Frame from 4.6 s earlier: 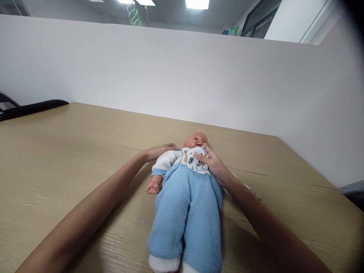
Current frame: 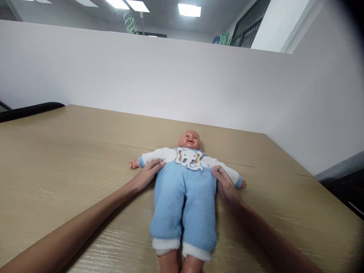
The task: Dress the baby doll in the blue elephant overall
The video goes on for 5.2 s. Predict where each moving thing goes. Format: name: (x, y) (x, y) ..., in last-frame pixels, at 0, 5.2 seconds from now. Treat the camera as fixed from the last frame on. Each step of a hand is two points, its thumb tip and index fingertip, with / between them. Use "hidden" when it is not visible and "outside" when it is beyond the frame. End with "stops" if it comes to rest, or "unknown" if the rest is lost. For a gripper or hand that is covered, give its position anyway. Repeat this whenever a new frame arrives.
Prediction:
baby doll in blue elephant overall: (185, 182) (169, 171)
left hand: (165, 163)/(166, 168) (179, 125)/(179, 131)
right hand: (211, 168)/(213, 175) (219, 191)/(217, 188)

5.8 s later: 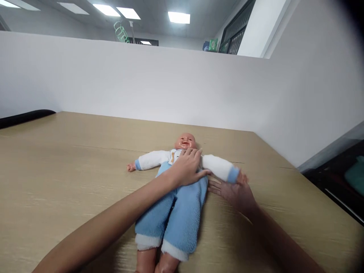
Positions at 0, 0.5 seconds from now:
left hand: (209, 169)/(203, 151) (165, 152)/(160, 162)
right hand: (233, 164)/(210, 168) (214, 173)/(206, 169)

